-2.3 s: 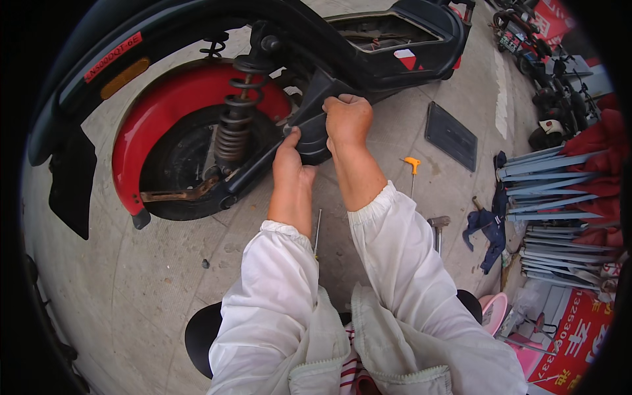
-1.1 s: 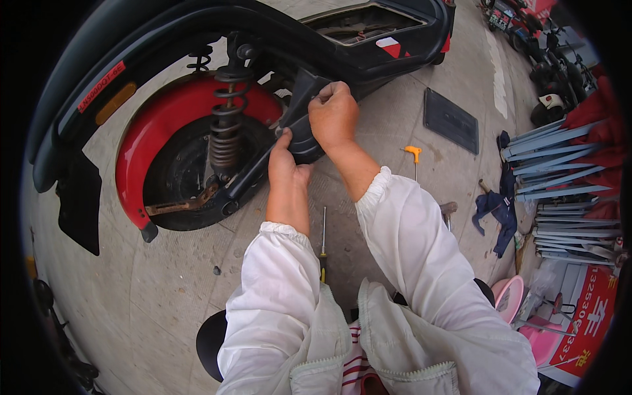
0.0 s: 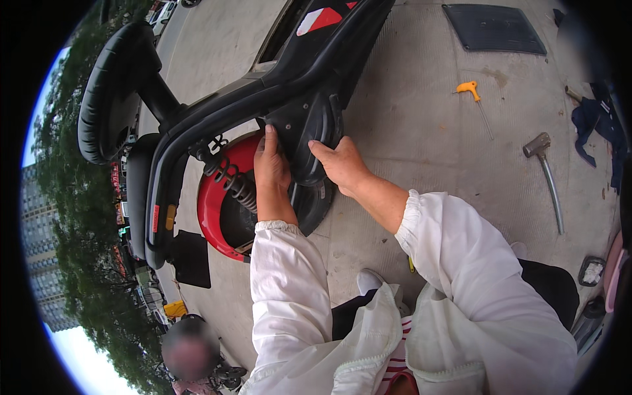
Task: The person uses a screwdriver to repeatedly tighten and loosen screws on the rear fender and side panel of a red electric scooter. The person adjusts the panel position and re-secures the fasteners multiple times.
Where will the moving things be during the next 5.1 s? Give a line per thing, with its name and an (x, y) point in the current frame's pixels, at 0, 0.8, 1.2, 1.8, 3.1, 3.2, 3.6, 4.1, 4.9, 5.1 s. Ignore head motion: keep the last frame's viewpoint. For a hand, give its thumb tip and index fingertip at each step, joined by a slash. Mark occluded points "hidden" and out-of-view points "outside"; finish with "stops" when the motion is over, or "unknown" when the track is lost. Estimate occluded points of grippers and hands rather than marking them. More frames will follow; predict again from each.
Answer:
screwdriver with grey and yellow handle: (411, 264) (411, 264) (411, 264) (411, 264) (411, 264) (411, 264) (413, 235) (378, 145) (351, 155) (353, 154)
black plastic side cover panel: (308, 133) (298, 138) (300, 136) (300, 133) (300, 148) (301, 147) (317, 134) stops
left hand: (265, 123)/(281, 122) (262, 137)/(275, 130) (263, 133)/(273, 130) (260, 131)/(278, 128) (284, 134)/(294, 127) (287, 134)/(295, 125) (299, 134)/(301, 123) stops
right hand: (308, 143)/(318, 147) (326, 138)/(330, 151) (328, 148)/(342, 149) (302, 166)/(314, 159) (295, 128)/(297, 121) (304, 123)/(299, 113) (408, 259)/(425, 248) (421, 186)/(418, 151) (399, 192)/(391, 157) (400, 191)/(393, 157)

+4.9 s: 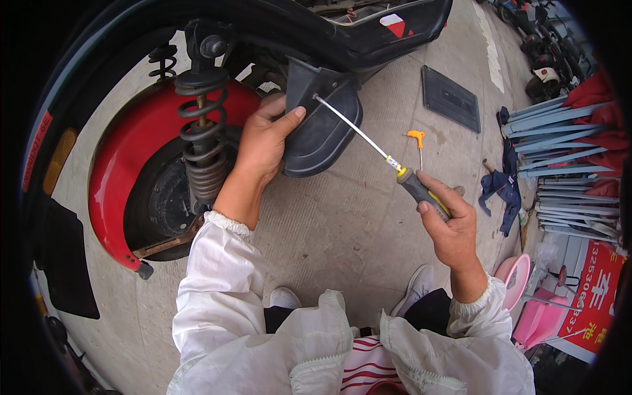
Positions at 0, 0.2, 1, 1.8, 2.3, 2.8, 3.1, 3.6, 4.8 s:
screwdriver with grey and yellow handle: (390, 161) (390, 161) (396, 151) (401, 147) (397, 154) (395, 153) (398, 151) (396, 154) (415, 160)
right hand: (422, 208)/(421, 177) (421, 208)/(421, 177) (444, 188)/(434, 168) (434, 193)/(441, 166) (434, 189)/(434, 176) (437, 186)/(421, 190) (428, 195)/(422, 191) (440, 182)/(425, 192) (443, 197)/(434, 199)

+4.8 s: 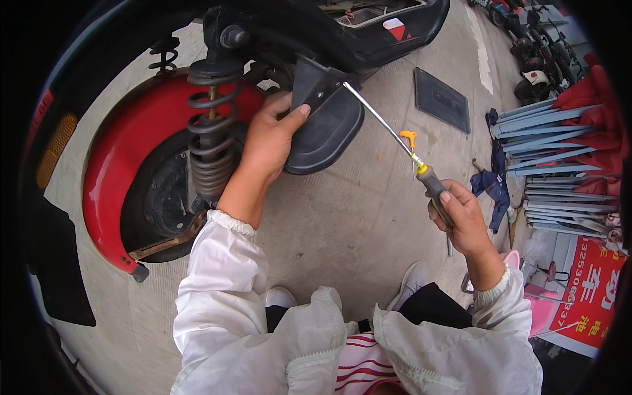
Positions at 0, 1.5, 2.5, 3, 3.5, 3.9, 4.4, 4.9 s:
screwdriver with grey and yellow handle: (414, 158) (358, 211) (353, 212) (353, 212) (357, 217) (364, 212) stops
black plastic side cover panel: (324, 116) (286, 95) (284, 88) (295, 93) (292, 94) (282, 99) (318, 111) (319, 109)
left hand: (305, 107)/(308, 100) (291, 147)/(269, 70) (297, 147)/(265, 72) (300, 148)/(285, 72) (299, 144)/(272, 73) (288, 110)/(251, 112) (308, 125)/(271, 112) (313, 129)/(270, 113)
right hand: (441, 193)/(431, 196) (390, 216)/(393, 213) (388, 219)/(389, 209) (387, 219)/(388, 209) (390, 222)/(392, 211) (400, 194)/(395, 184) (360, 116)/(309, 124) (325, 118)/(308, 127)

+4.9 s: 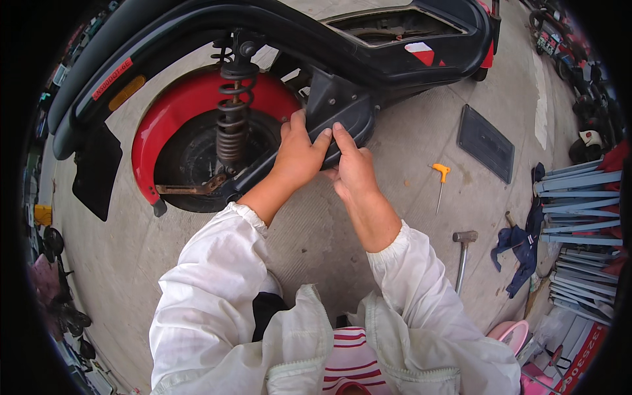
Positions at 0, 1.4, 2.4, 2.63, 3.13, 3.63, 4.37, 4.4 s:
black plastic side cover panel: (339, 117) (336, 137) (347, 135) (345, 134) (345, 133) (342, 132) (336, 124) (334, 125)
left hand: (329, 132)/(299, 113) (336, 143)/(345, 150) (338, 146)/(336, 142) (335, 144)/(335, 145) (336, 142)/(335, 148) (340, 145)/(339, 141) (311, 140)/(317, 141) (307, 140)/(313, 141)
right hand: (338, 125)/(328, 131) (334, 105)/(324, 97) (355, 103)/(345, 93) (354, 105)/(344, 92) (351, 93)/(343, 86) (345, 103)/(328, 87) (353, 123)/(340, 123) (350, 123)/(338, 124)

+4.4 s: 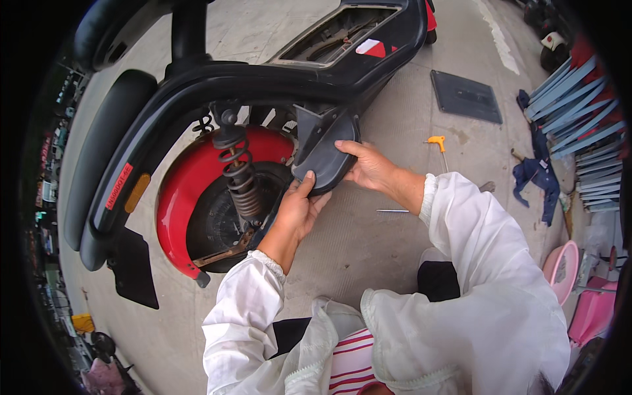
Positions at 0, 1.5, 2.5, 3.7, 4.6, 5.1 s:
left hand: (309, 171)/(314, 170) (307, 133)/(288, 129) (299, 134)/(287, 135) (329, 144)/(261, 133) (311, 128)/(283, 124) (310, 144)/(296, 139)
right hand: (339, 142)/(329, 145) (336, 165)/(329, 154) (337, 162)/(329, 155) (337, 161)/(329, 154) (336, 157)/(330, 153) (336, 154)/(329, 150)

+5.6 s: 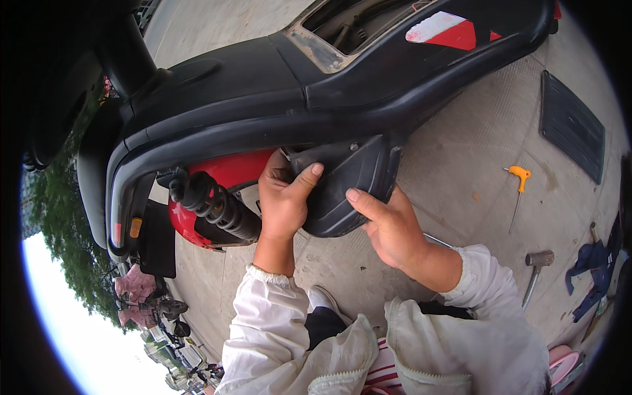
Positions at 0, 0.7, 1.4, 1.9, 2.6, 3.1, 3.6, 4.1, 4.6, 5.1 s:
screwdriver with grey and yellow handle: (441, 242) (441, 242) (447, 267) (370, 271) (375, 265) (381, 262) stops
black plastic side cover panel: (344, 183) (342, 174) (357, 171) (351, 175) (352, 176) (350, 176) (346, 183) (348, 178) (352, 173) (354, 175)
left hand: (321, 164)/(312, 145) (320, 151)/(315, 137) (339, 147)/(337, 131) (335, 153)/(339, 137) (335, 152)/(339, 138) (334, 153)/(337, 136) (333, 158)/(337, 141) (333, 153)/(337, 137) (335, 149)/(339, 136) (337, 148)/(341, 134)
right hand: (355, 192)/(349, 171) (487, 257)/(500, 242) (465, 321)/(481, 283) (386, 326)/(394, 291) (393, 322)/(398, 286) (415, 314)/(394, 286) (389, 314)/(398, 280) (382, 311)/(398, 292) (406, 303)/(411, 295) (408, 299)/(399, 291)

